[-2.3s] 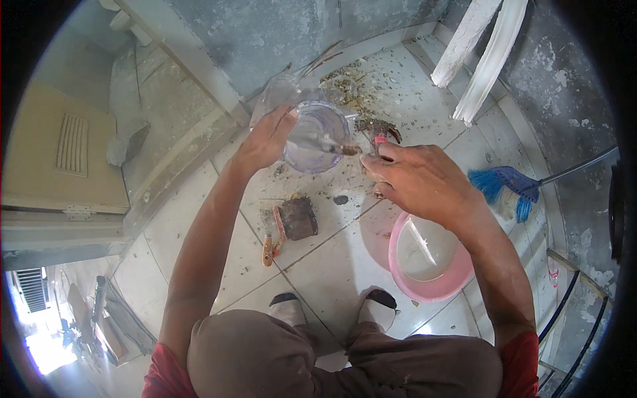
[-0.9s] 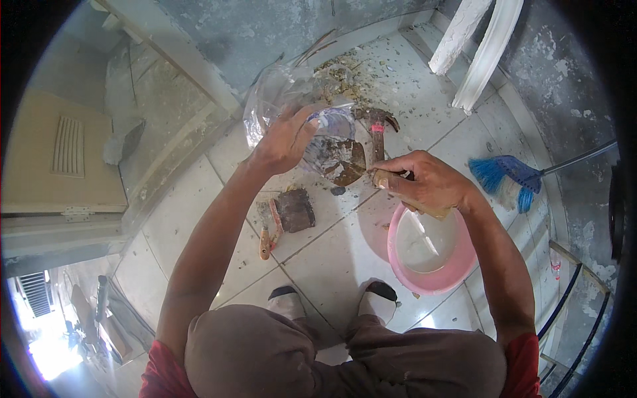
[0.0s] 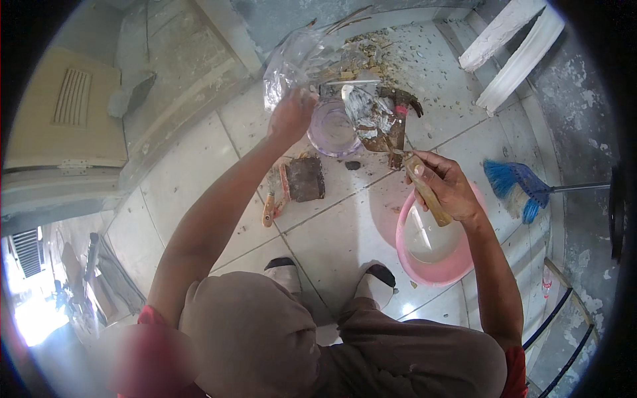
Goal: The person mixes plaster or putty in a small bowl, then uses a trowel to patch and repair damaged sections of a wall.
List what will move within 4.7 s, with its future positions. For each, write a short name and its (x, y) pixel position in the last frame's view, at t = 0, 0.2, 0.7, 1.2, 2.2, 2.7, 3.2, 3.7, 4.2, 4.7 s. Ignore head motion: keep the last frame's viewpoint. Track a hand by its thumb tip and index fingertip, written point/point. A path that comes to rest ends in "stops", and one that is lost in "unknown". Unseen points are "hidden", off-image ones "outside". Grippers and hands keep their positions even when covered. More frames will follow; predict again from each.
pointed trowel with wooden handle: (387, 141) (387, 138) (378, 134) (385, 113) (418, 129) (425, 65) hidden hidden hidden hidden
rusty rectangular scraper with orange grip: (303, 179) (303, 179) (300, 167) (292, 100) (307, 70) outside hidden hidden hidden hidden
left hand: (312, 101)/(305, 94) (284, 111)/(276, 118) (295, 168)/(282, 169) (273, 87)/(282, 90) (297, 61)/(304, 61) outside/(282, 9) unknown
right hand: (417, 168)/(406, 161) (412, 165)/(402, 156) (404, 160)/(395, 154) (398, 166)/(397, 146) (429, 157)/(436, 144) (435, 129)/(442, 96) unknown

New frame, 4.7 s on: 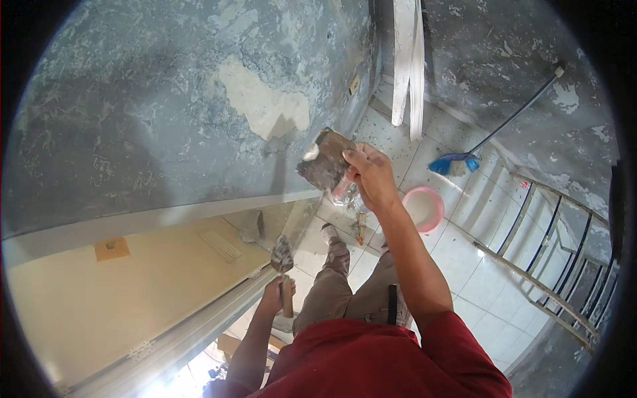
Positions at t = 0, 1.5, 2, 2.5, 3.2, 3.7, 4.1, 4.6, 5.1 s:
pointed trowel with wooden handle: (283, 268) (251, 275) (241, 276) (242, 272) (237, 273) (242, 271) (240, 271) (244, 269) (252, 263)
rusty rectangular scraper with orange grip: (327, 163) (252, 96) (293, 121) (268, 106) (281, 111) (250, 77) (275, 97) (240, 63) (267, 88)
left hand: (281, 277)/(287, 279) (249, 277)/(254, 279) (238, 279)/(244, 281) (240, 276)/(246, 278) (235, 277)/(241, 278) (240, 275)/(245, 275) (238, 274)/(243, 275) (242, 272)/(247, 275) (249, 271)/(254, 274)
right hand: (346, 155)/(345, 158) (255, 67)/(262, 88) (308, 107)/(305, 120) (277, 82)/(279, 100) (294, 91)/(293, 102) (270, 54)/(267, 74) (288, 74)/(286, 92) (262, 37)/(259, 54) (280, 65)/(284, 86)

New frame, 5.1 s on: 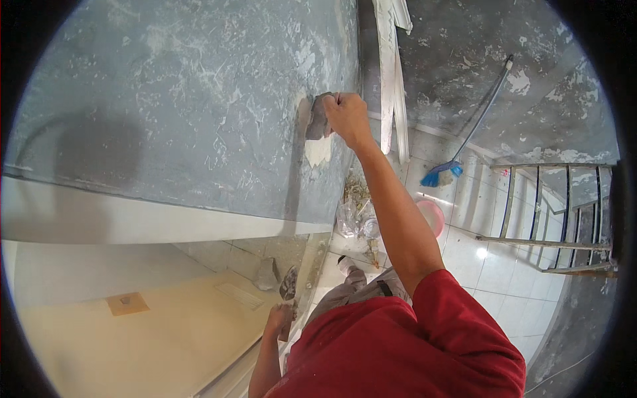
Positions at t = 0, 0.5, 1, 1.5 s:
pointed trowel with wooden handle: (288, 297) (316, 260) (391, 216) (406, 195)
rusty rectangular scraper with orange grip: (318, 117) (371, 127) (445, 145) (451, 144)
left hand: (287, 305)/(291, 307) (325, 284)/(325, 279) (386, 239)/(400, 244) (415, 219)/(414, 210)
right hand: (330, 99)/(331, 116) (401, 111)/(386, 122) (467, 161)/(451, 152) (471, 157)/(456, 150)

